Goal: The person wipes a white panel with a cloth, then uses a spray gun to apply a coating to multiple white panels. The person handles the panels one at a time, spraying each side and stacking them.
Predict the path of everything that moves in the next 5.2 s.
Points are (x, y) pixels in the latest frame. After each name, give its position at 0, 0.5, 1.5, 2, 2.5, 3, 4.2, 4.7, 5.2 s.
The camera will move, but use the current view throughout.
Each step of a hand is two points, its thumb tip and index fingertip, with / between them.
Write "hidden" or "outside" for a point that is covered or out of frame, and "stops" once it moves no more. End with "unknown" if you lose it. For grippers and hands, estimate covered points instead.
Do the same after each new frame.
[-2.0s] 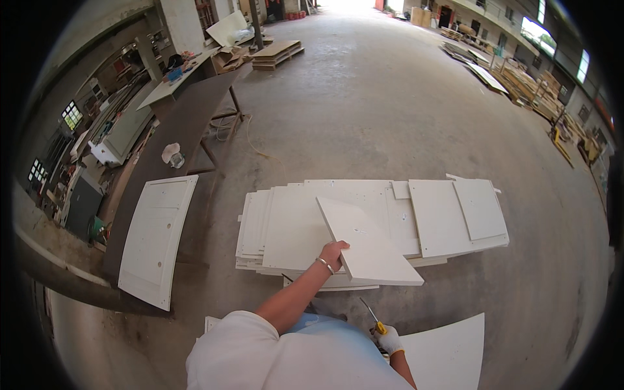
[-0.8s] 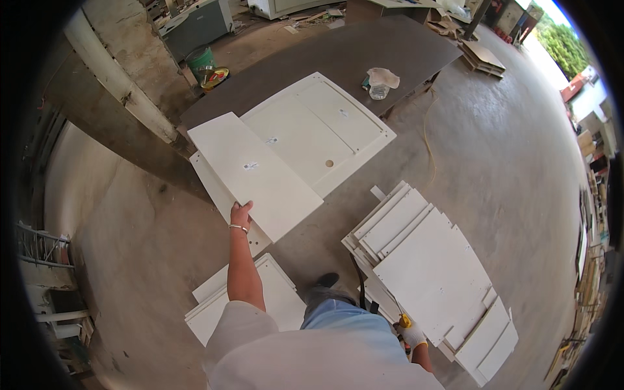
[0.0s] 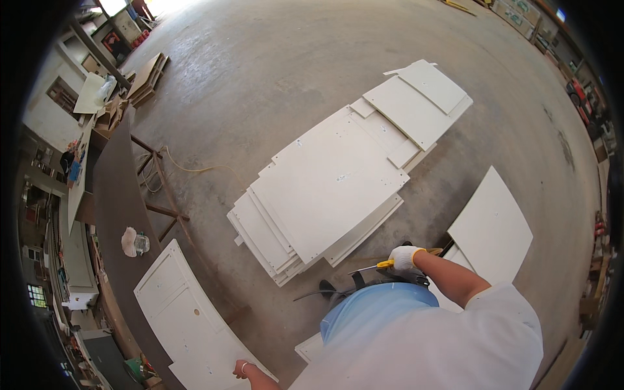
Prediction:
small square white panel: (432, 86) (432, 86) (435, 90) (435, 89) (436, 88) (442, 89) (416, 133) (416, 138) (426, 111)
yellow spray gun with hose: (386, 263) (469, 229) (465, 189) (463, 185) (471, 189) (462, 192) (460, 204) (468, 184) (470, 193)
left hand: (235, 362)/(233, 371) (409, 194)/(406, 189) (441, 121)/(438, 110) (445, 131)/(439, 118) (449, 124)/(447, 113) (456, 130)/(454, 117) (421, 183)/(421, 169) (415, 168)/(412, 176) (430, 135)/(427, 138)
right hand: (398, 268)/(396, 268) (462, 232)/(463, 237) (463, 185)/(460, 191) (460, 181)/(457, 186) (465, 187)/(462, 188) (459, 188)/(457, 193) (456, 200)/(454, 205) (464, 184)/(462, 191) (466, 196)/(466, 201)

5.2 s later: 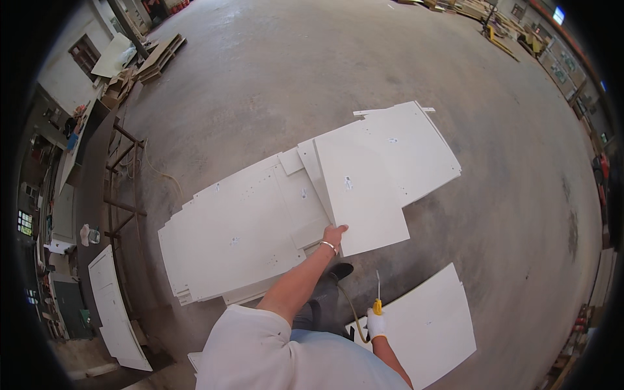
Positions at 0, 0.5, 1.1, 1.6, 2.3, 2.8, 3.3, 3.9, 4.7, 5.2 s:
small square white panel: (361, 187) (297, 250) (113, 316) (80, 315) (94, 290) stops
large white panel with drilled holes: (405, 156) (405, 156) (405, 156) (405, 156) (405, 156) (405, 156) (405, 156) (368, 175) (340, 209) (342, 173)
yellow spray gun with hose: (377, 307) (349, 340) (243, 326) (219, 325) (225, 335) (272, 321) (337, 322) (350, 300) (360, 297) (364, 294)
left hand: (347, 224)/(346, 224) (284, 276)/(287, 277) (142, 325)/(142, 320) (112, 313)/(113, 312) (136, 318)/(125, 314) (197, 304)/(199, 302) (306, 265)/(307, 265) (332, 229)/(326, 234) (284, 269)/(285, 274) (312, 210)/(310, 211)
right hand: (368, 309)/(367, 314) (338, 344)/(339, 343) (243, 334)/(248, 333) (219, 334)/(227, 332) (225, 343)/(230, 342) (268, 329)/(275, 329) (332, 322)/(333, 325) (346, 299)/(346, 307) (352, 295)/(350, 302) (355, 294)/(352, 300)

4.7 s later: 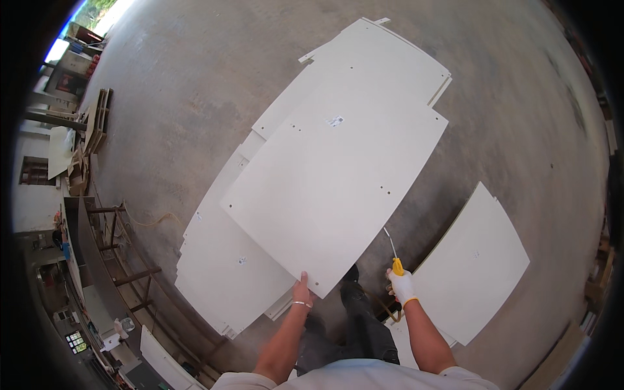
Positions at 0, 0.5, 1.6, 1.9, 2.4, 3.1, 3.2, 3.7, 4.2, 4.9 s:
large white panel with drilled holes: (333, 175) (328, 153) (308, 193) (286, 208) (269, 209) (270, 233) (271, 230) (282, 230) (279, 234) (276, 239)
yellow spray gun with hose: (398, 266) (402, 267) (405, 269) (352, 300) (283, 304) (229, 216) (228, 215) (258, 251) (368, 266) (338, 211)
left hand: (304, 271)/(308, 273) (290, 224)/(290, 222) (257, 259)/(259, 259) (243, 263)/(247, 270) (225, 267)/(241, 262) (276, 298)/(280, 294) (278, 299)/(282, 293) (276, 291)/(281, 292) (271, 281)/(273, 282) (259, 294)/(268, 297)
right hand: (388, 269)/(389, 276) (392, 272)/(390, 278) (396, 276)/(393, 282) (353, 311)/(360, 306) (293, 309)/(303, 304) (240, 224)/(242, 227) (237, 222)/(239, 225) (269, 258)/(276, 258) (375, 279)/(377, 282) (343, 223)/(344, 227)

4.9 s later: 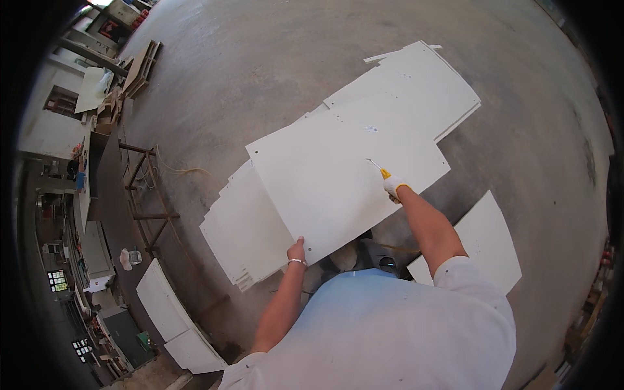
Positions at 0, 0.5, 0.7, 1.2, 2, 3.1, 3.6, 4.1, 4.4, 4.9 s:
large white panel with drilled holes: (343, 177) (348, 176) (350, 172) (360, 160) (345, 191) (251, 259) (197, 333) (175, 340) (165, 333) (169, 318)
yellow spray gun with hose: (385, 175) (415, 156) (419, 191) (385, 253) (444, 188) (360, 169) (200, 254) (166, 278) (180, 290) (303, 268)
left hand: (301, 234)/(305, 241) (295, 240)/(303, 252) (291, 236)/(296, 251) (281, 220)/(282, 231) (272, 256)/(278, 267) (270, 342)/(282, 339) (272, 374)/(271, 373) (238, 376)/(247, 373) (229, 373)/(241, 372) (238, 358)/(245, 357)
right hand: (387, 185)/(387, 188) (410, 166)/(409, 167) (423, 195)/(423, 199) (385, 257)/(388, 256) (436, 185)/(429, 192) (348, 176)/(351, 182) (205, 264)/(204, 262) (171, 286)/(172, 286) (188, 300)/(189, 297) (300, 279)/(303, 275)

